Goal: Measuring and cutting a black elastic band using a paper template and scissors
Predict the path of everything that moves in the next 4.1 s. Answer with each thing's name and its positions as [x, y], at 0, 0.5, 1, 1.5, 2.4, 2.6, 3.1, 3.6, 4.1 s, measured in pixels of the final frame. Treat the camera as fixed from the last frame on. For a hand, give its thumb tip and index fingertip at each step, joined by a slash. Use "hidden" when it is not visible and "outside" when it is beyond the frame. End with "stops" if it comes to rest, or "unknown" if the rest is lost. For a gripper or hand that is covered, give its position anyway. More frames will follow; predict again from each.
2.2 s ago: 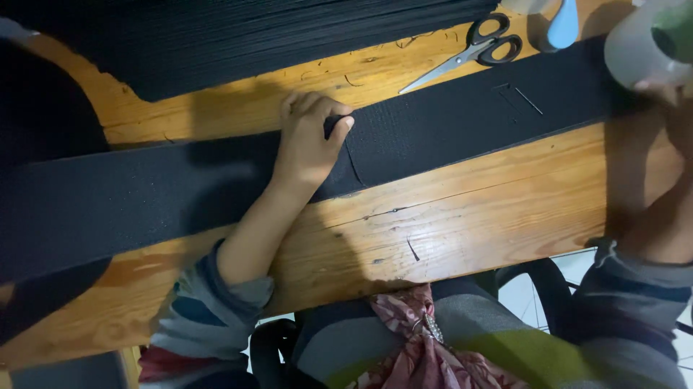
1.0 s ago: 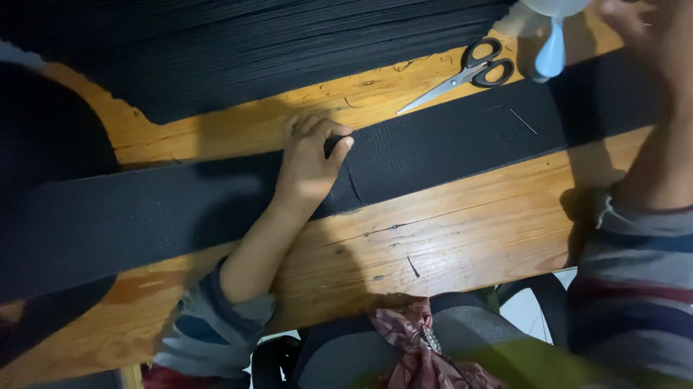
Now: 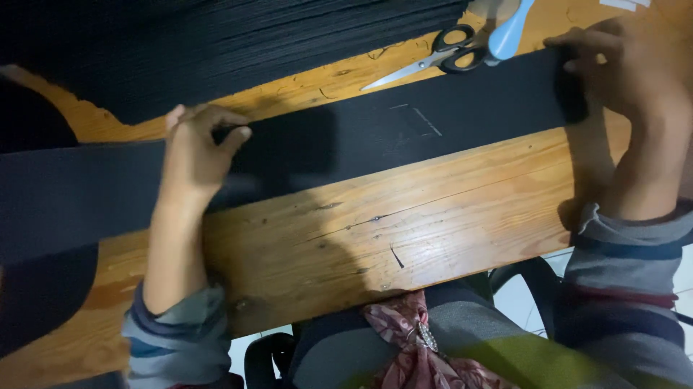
long black elastic band: [76, 194] [49, 190] [20, 194] outside [8, 192] [22, 189] [18, 187] [14, 189] [7, 196]
black template strip with markings: [406, 126] [361, 132] [351, 133] [346, 142] [348, 136] stops
left hand: [248, 130]/[249, 127] [202, 132]/[200, 127] [188, 134]/[186, 128] [181, 141]/[184, 134] stops
right hand: [576, 66]/[558, 41] [538, 83]/[534, 60] [524, 78]/[522, 68] [523, 88]/[512, 69] [513, 80]/[510, 73] [511, 74]/[517, 67] [516, 72]/[518, 64] [517, 78]/[512, 61] [518, 76]/[512, 65]

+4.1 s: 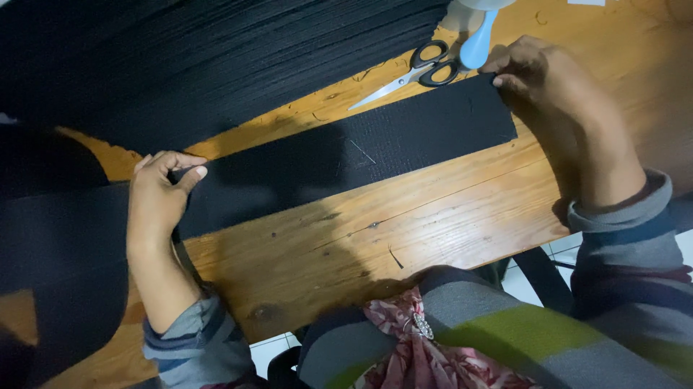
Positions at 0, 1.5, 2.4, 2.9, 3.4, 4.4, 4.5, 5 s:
long black elastic band: [70, 234] [59, 238] [51, 238] [114, 244] [142, 236] [146, 241] [147, 243] [152, 241]
black template strip with markings: [349, 153] [349, 156] [346, 154] [417, 138] [455, 119] [446, 121] stops
roll of clear tape: [486, 2] [556, 7] [474, 108] [557, 79] [558, 82] [534, 78] stops
left hand: [203, 171]/[204, 165] [205, 173]/[202, 169] [205, 168]/[204, 163] [277, 164]/[276, 158] [328, 137]/[327, 132] [304, 145]/[307, 135] [303, 145]/[308, 133] [314, 146]/[314, 138]
right hand: [499, 82]/[492, 73] [554, 26]/outside [498, 152]/[502, 118] [585, 114]/[595, 76] [545, 66]/[537, 26] [338, 185]/[332, 162] stops

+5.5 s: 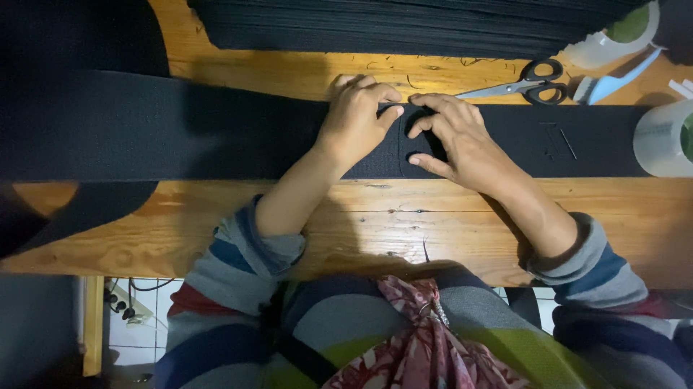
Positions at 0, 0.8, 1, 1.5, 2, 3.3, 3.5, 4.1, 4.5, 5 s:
left hand: [398, 110]/[400, 101] [404, 108]/[402, 109] [403, 107]/[400, 110] [404, 107]/[399, 117] [405, 115]/[401, 109] [406, 111]/[397, 116] stops
right hand: [411, 159]/[416, 133] [409, 163]/[415, 136] [408, 162]/[416, 135] [408, 163]/[414, 132] [410, 162]/[415, 131] [411, 157]/[411, 106] [420, 152]/[419, 98] [567, 82]/[561, 69] [552, 93]/[552, 69] [543, 96]/[544, 69]

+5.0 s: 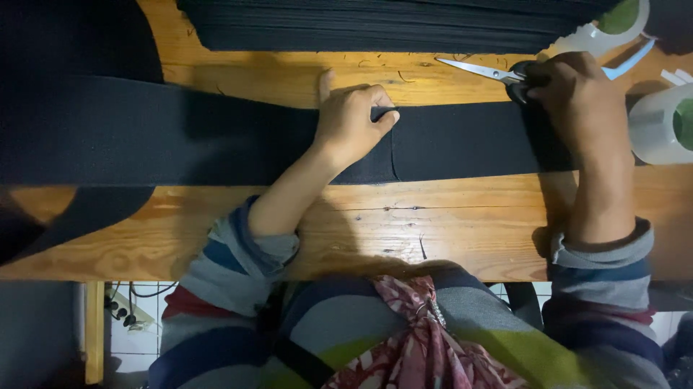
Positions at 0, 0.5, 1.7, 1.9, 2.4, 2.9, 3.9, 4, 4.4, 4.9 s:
long black elastic band: [189, 138] [187, 137] [191, 141] [189, 141] [183, 137] [196, 143] [202, 146] [205, 145] [198, 143] [207, 144]
black-handled scissors: [507, 77] [506, 82] [446, 127] [456, 128] [455, 131] [457, 135] [487, 125] [504, 118] [484, 107] [492, 138]
right hand: [535, 91]/[535, 65] [544, 86]/[530, 70] [427, 145]/[441, 132] [431, 149]/[444, 132] [435, 148]/[446, 134] [440, 151]/[449, 134] [450, 155]/[459, 135] [463, 148]/[471, 129] [457, 134]/[460, 120] [480, 179]/[465, 179]

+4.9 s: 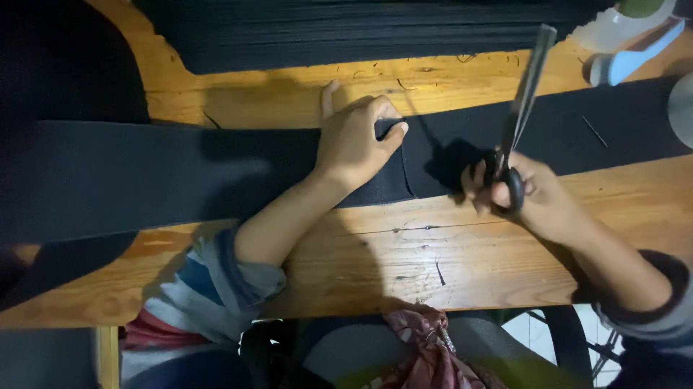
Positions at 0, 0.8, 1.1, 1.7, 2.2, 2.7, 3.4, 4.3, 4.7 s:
long black elastic band: [189, 175] [192, 174] [191, 173] [202, 173] [198, 172] [200, 170] [199, 161] [207, 166] [208, 166]
black-handled scissors: [507, 147] [493, 137] [465, 141] [468, 140] [475, 142] [497, 141] [508, 116] [485, 99] [483, 98]
left hand: [404, 125]/[391, 129] [408, 123]/[402, 124] [410, 119]/[404, 121] [412, 121]/[405, 124] [411, 121]/[403, 122] [410, 121]/[402, 123] [414, 113]/[407, 113] [415, 118]/[404, 120] [413, 116]/[403, 115]
right hand: [497, 196]/[479, 195] [493, 181]/[463, 191] [460, 183]/[422, 187] [455, 191]/[439, 193] [457, 189]/[438, 189] [477, 185]/[455, 181] [495, 156]/[473, 156] [461, 130]/[455, 137] [456, 130]/[450, 130]

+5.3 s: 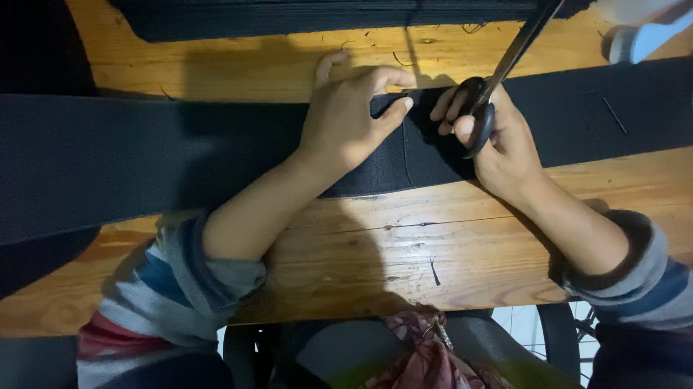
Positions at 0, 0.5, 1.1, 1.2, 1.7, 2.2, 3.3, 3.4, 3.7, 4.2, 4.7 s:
long black elastic band: [173, 157] [175, 157] [174, 157] [171, 157] [159, 159] [151, 160] [162, 157] stops
black-handled scissors: [494, 82] [495, 82] [492, 83] [492, 84] [503, 78] [498, 79] [485, 82] [484, 83] [519, 80] [493, 163] [472, 235]
left hand: [410, 104]/[410, 84] [410, 100]/[413, 95] [414, 97]/[406, 102] [412, 98]/[405, 107] [410, 98]/[404, 99] [408, 99]/[411, 85] [403, 104]/[395, 95] [403, 102]/[398, 97] [409, 99]/[405, 90] [411, 99]/[405, 98] [414, 94]/[411, 92]
right hand: [460, 123]/[452, 120] [461, 121]/[455, 124] [456, 122]/[452, 118] [458, 123]/[453, 114] [465, 119]/[457, 116] [453, 117]/[449, 113] [442, 123]/[440, 117] [440, 123]/[441, 119] [476, 126]/[457, 127] [500, 209]/[467, 224] [492, 279]/[429, 243]

